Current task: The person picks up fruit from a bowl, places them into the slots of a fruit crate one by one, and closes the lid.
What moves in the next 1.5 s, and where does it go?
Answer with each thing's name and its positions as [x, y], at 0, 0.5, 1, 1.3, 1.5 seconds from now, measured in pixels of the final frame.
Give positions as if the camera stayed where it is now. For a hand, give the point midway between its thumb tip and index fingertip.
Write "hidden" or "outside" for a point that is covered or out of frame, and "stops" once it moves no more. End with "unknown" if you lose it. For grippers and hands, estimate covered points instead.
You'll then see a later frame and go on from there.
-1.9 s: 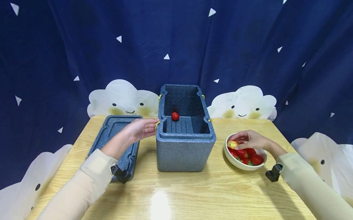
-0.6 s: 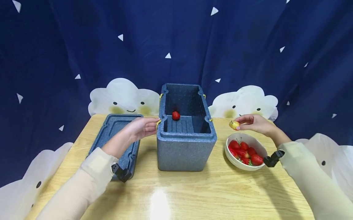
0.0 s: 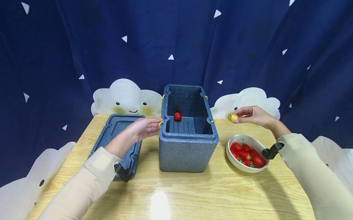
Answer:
red and yellow strawberry: [233, 117] [231, 109] [227, 102] [222, 96] [218, 93]
right hand: [236, 118] [232, 109] [229, 102] [225, 97] [220, 94]

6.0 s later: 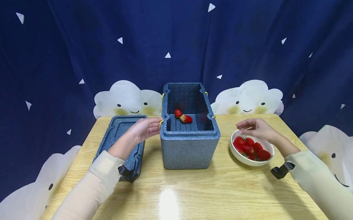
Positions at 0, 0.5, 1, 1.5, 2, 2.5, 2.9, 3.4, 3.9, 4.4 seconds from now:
plump red strawberry: [264, 155] [264, 155] [264, 155] [263, 153] [259, 146] [255, 138] [250, 134] [248, 129] [245, 125] [241, 118]
right hand: [240, 130] [254, 144] [258, 152] [260, 152] [258, 146] [254, 138] [251, 133] [249, 128] [246, 123] [242, 116]

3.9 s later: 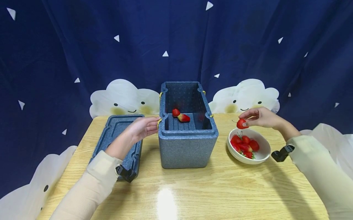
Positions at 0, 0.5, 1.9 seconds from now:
plump red strawberry: [242, 124] [238, 117] [218, 95]
right hand: [244, 122] [240, 114] [220, 92]

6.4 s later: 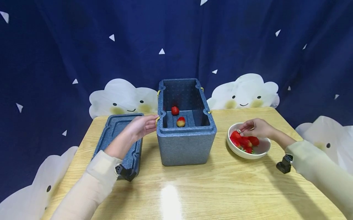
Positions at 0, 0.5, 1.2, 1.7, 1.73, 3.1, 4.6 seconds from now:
long red strawberry with a pale top: [245, 142] [245, 142] [245, 140] [244, 134] [244, 134] [237, 111] [220, 92]
right hand: [241, 133] [244, 142] [247, 140] [246, 134] [246, 133] [240, 110] [223, 90]

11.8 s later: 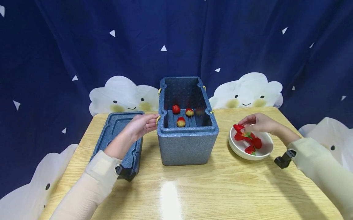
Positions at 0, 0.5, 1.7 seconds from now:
pointed red strawberry with green leaves: [239, 128] [236, 123] [228, 107]
right hand: [242, 128] [239, 122] [230, 105]

